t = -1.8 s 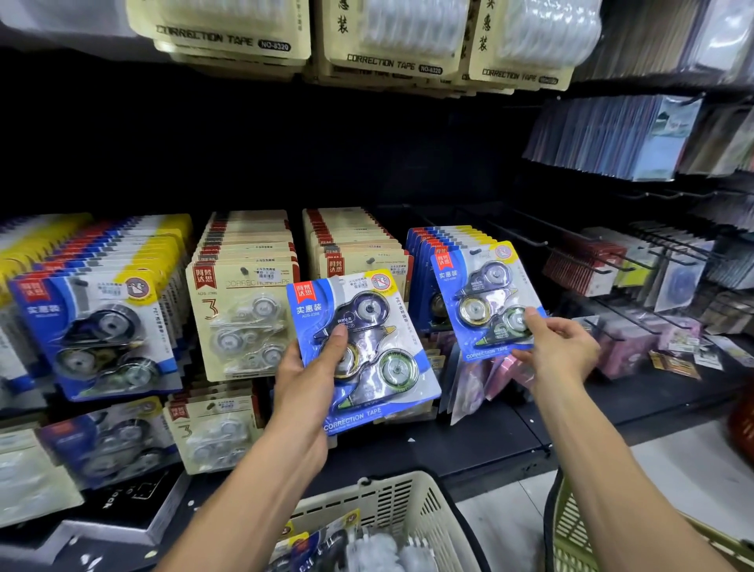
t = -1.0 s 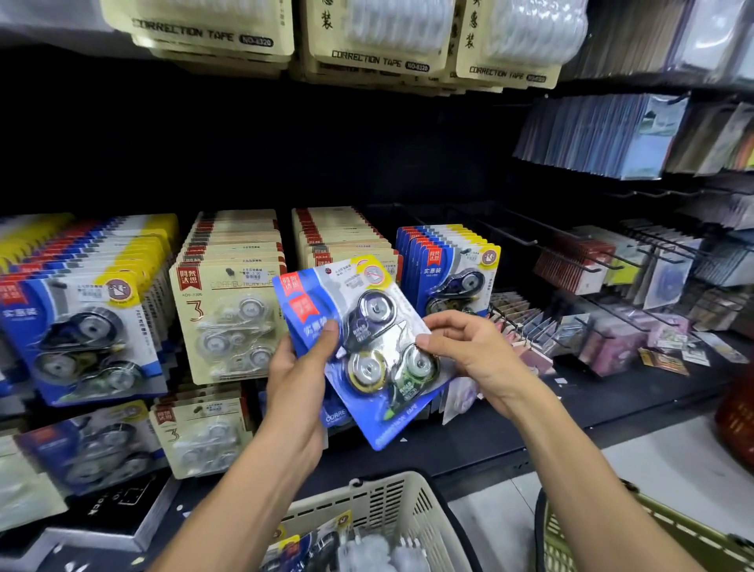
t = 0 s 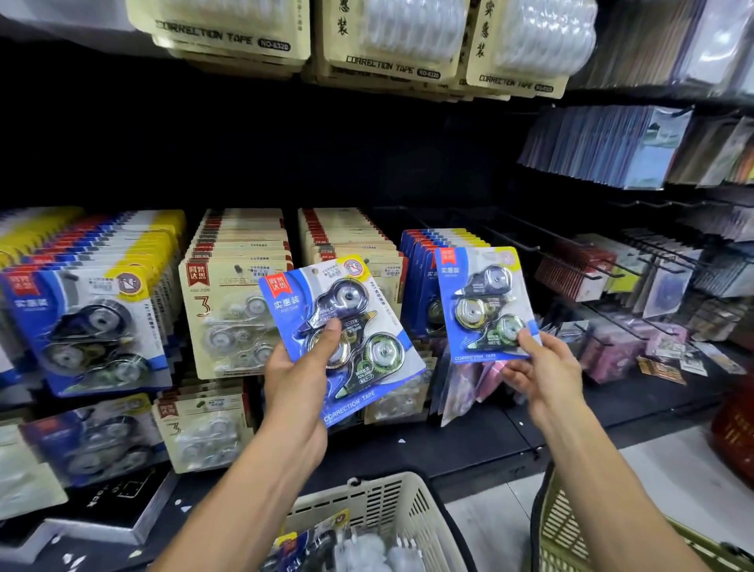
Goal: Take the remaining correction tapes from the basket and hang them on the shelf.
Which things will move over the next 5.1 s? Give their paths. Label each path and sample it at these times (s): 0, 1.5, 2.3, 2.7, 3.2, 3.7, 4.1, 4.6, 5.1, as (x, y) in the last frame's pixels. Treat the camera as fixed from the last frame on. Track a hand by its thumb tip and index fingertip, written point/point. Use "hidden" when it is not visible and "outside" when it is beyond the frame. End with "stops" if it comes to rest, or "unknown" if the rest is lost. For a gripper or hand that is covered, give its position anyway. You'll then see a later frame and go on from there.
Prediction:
blue correction tape pack: (487, 303) (467, 279) hidden hidden hidden hidden hidden hidden hidden
blue correction tape pack: (342, 337) (408, 292) (476, 302) (467, 287) stops
blue correction tape pack: hidden hidden hidden hidden (299, 556) (299, 556) (280, 568) (295, 524) (339, 449)
blue correction tape pack: hidden hidden hidden hidden (260, 566) (260, 566) outside (257, 532) (278, 391)
left hand: (340, 320)/(333, 316) (359, 333)/(332, 306) (383, 384)/(332, 302) (363, 386)/(316, 309) (296, 506)/(278, 439) outside/(224, 528) outside/(235, 555) (250, 517)/(250, 512) (261, 389)/(260, 363)
right hand: (518, 331)/(527, 333) (438, 323)/(437, 322) (506, 325)/(523, 334) (474, 349)/(475, 351) (340, 495)/(347, 477) (302, 567)/(293, 520) (288, 564)/(284, 561) (291, 512)/(296, 510) (331, 359)/(338, 368)

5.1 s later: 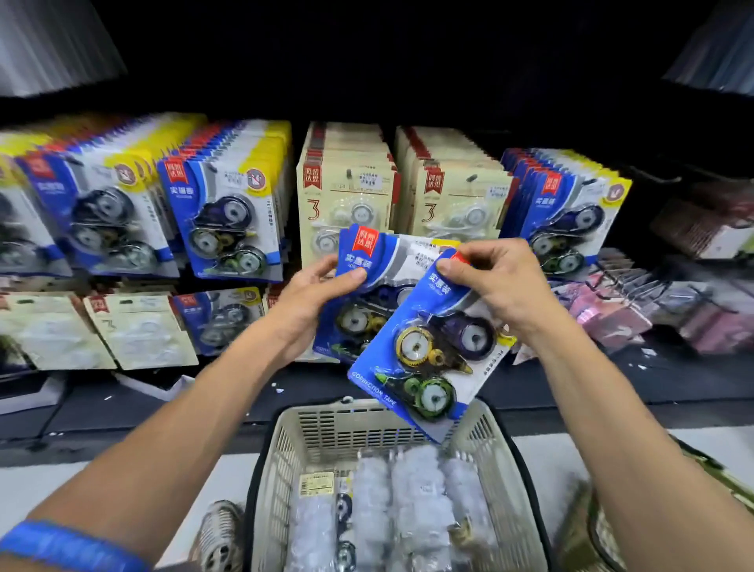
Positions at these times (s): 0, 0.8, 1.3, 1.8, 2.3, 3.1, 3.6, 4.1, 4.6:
blue correction tape pack: (434, 348) (484, 315) (565, 232) (602, 235) (582, 226) (568, 210) (568, 210) hidden hidden
blue correction tape pack: (375, 295) (412, 292) (433, 261) (440, 269) (429, 268) (429, 260) (458, 262) (597, 235) (587, 234)
blue correction tape pack: hidden hidden hidden hidden hidden hidden (385, 246) (419, 266) (432, 274)
left hand: (371, 282)/(367, 263) (441, 317)/(435, 294) (451, 258)/(431, 243) (456, 263)/(435, 251) (447, 262)/(426, 249) (440, 250)/(413, 234) (434, 238)/(424, 234) (425, 238)/(417, 237) (436, 249)/(432, 244)
right hand: (436, 266)/(441, 275) (507, 243)/(534, 234) (579, 259)/(582, 249) (632, 261)/(652, 251) (594, 243)/(621, 234) (475, 278)/(480, 276) (490, 282)/(489, 268) (626, 256)/(636, 255) (603, 262)/(605, 284)

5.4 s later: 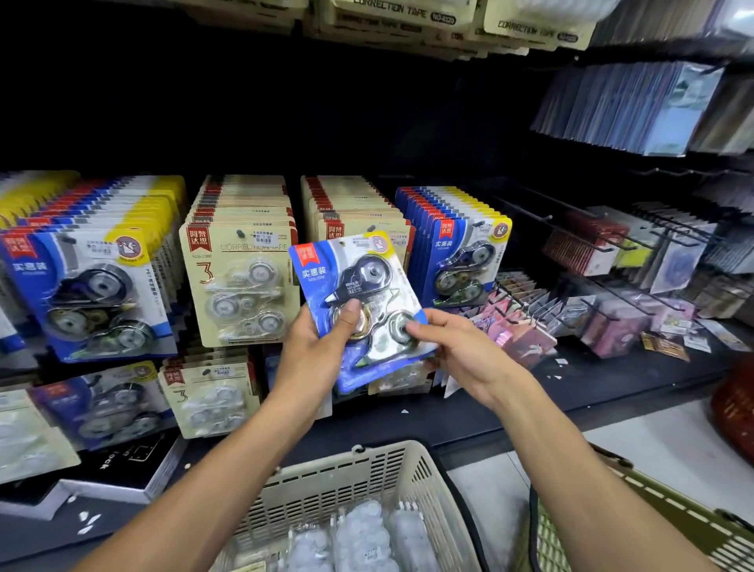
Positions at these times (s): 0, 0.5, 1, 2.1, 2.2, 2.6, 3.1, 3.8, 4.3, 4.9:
blue correction tape pack: (363, 310) (497, 269) (486, 273) (462, 253) stops
blue correction tape pack: hidden hidden hidden hidden hidden hidden outside outside outside (307, 552)
left hand: (355, 303)/(356, 296) (387, 371)/(349, 289) (399, 360)/(359, 281) (321, 402)/(287, 348) (300, 455)/(279, 403) outside outside outside (245, 565)/outside (277, 541)/(261, 529)
right hand: (402, 330)/(399, 326) (525, 293)/(523, 291) (519, 291)/(522, 302) (384, 390)/(410, 354) (362, 422)/(376, 387) outside/(289, 566) outside outside/(286, 556) outside/(277, 565) (321, 543)/(320, 497)

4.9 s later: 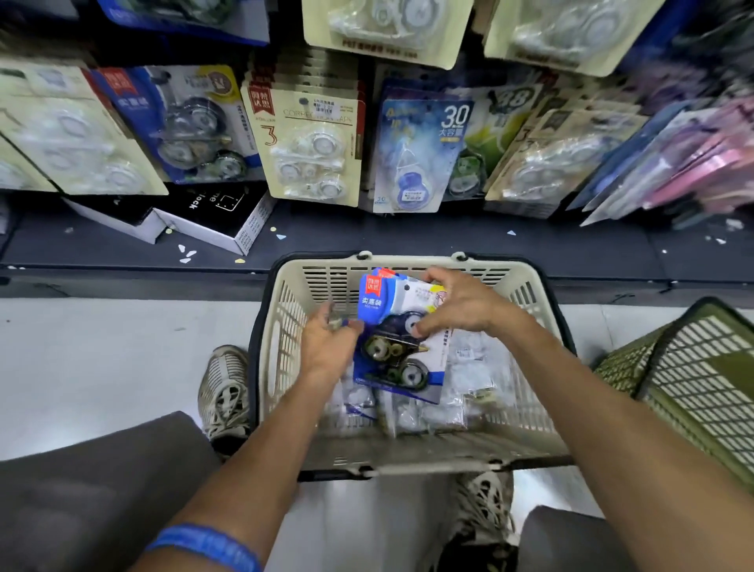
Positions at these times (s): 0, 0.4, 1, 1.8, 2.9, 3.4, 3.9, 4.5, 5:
blue correction tape pack: hidden hidden hidden hidden hidden hidden (477, 259) (713, 180) outside
blue correction tape pack: (403, 336) (423, 311) (339, 291) (327, 299) (328, 301) (327, 303) (341, 298) outside outside
blue correction tape pack: hidden hidden (312, 259) (304, 274) (305, 273) (303, 273) hidden hidden hidden
left hand: (370, 319)/(351, 304) (413, 339)/(389, 298) (331, 322)/(302, 281) (326, 326)/(292, 295) (327, 322)/(291, 293) (328, 323)/(291, 293) (344, 320)/(315, 284) (563, 136)/(523, 90) (688, 114)/(646, 66)
right hand: (417, 333)/(420, 292) (446, 309)/(454, 272) (364, 377)/(362, 366) (354, 340)/(358, 316) (376, 356)/(374, 334) (364, 366)/(366, 349) (487, 255)/(495, 242) outside/(751, 41) outside

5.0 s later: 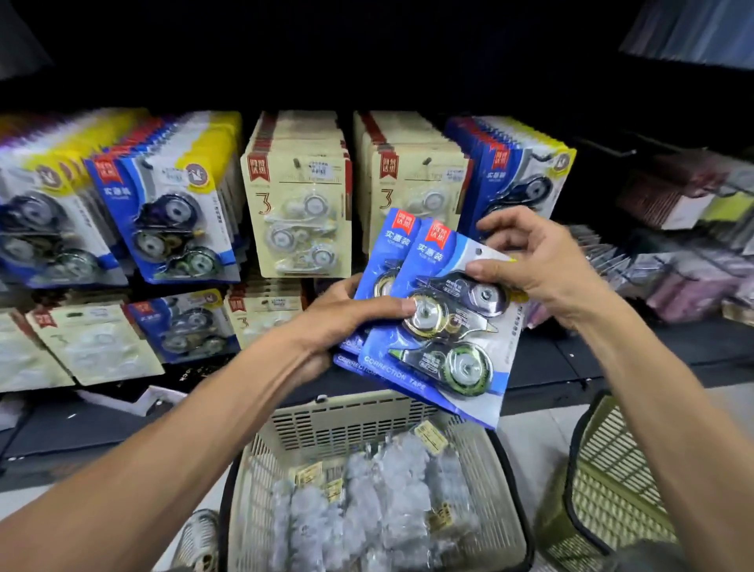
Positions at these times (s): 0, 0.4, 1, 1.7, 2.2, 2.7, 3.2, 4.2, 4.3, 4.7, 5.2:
blue correction tape pack: (448, 321) (460, 230) (563, 210) (535, 203) (528, 186) hidden hidden hidden hidden hidden hidden
blue correction tape pack: (386, 271) (381, 223) (410, 230) (415, 227) (420, 229) (532, 184) (557, 214) (562, 206) (563, 202) (537, 200) (530, 194)
blue correction tape pack: hidden hidden (411, 300) (417, 300) (427, 310) (412, 246) (415, 247) (414, 250) (413, 248) (411, 253) (409, 244)
left hand: (416, 316)/(407, 292) (426, 243)/(400, 233) (419, 243)/(393, 234) (427, 244)/(397, 232) (427, 238)/(400, 229) (414, 237)/(394, 225) (417, 236)/(394, 227) (416, 239)/(393, 226) (415, 238)/(393, 226) (410, 243)/(388, 231) (414, 235)/(390, 223)
right hand: (464, 261)/(484, 226) (482, 248)/(487, 237) (587, 232)/(608, 208) (551, 217)/(576, 215) (470, 239)/(474, 262) (557, 220)/(559, 222) (588, 239)/(592, 239) (598, 220)/(625, 225) (595, 217)/(613, 214) (554, 219)/(564, 206) (499, 242)/(492, 257)

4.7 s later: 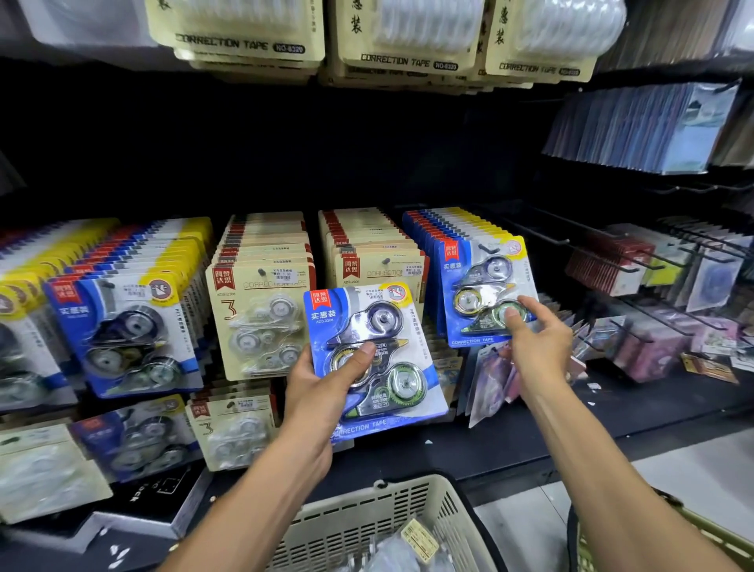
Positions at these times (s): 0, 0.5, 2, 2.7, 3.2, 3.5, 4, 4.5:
blue correction tape pack: (375, 357) (372, 348) (509, 303) (481, 292) hidden hidden hidden hidden
blue correction tape pack: hidden hidden (374, 345) (380, 342) (475, 302) (507, 303) (492, 299) (479, 295)
left hand: (373, 348)/(352, 335) (375, 340)/(352, 327) (360, 342)/(355, 327) (366, 342)/(363, 321) (389, 359)/(385, 337) (384, 360)/(381, 340) (377, 362)/(377, 342) (384, 367)/(384, 348)
right hand: (508, 306)/(515, 294) (459, 336)/(455, 349) (546, 319)/(561, 320) (456, 343)/(457, 341) (504, 334)/(508, 331) (535, 327)/(535, 334) (530, 339)/(547, 349) (483, 332)/(503, 333)

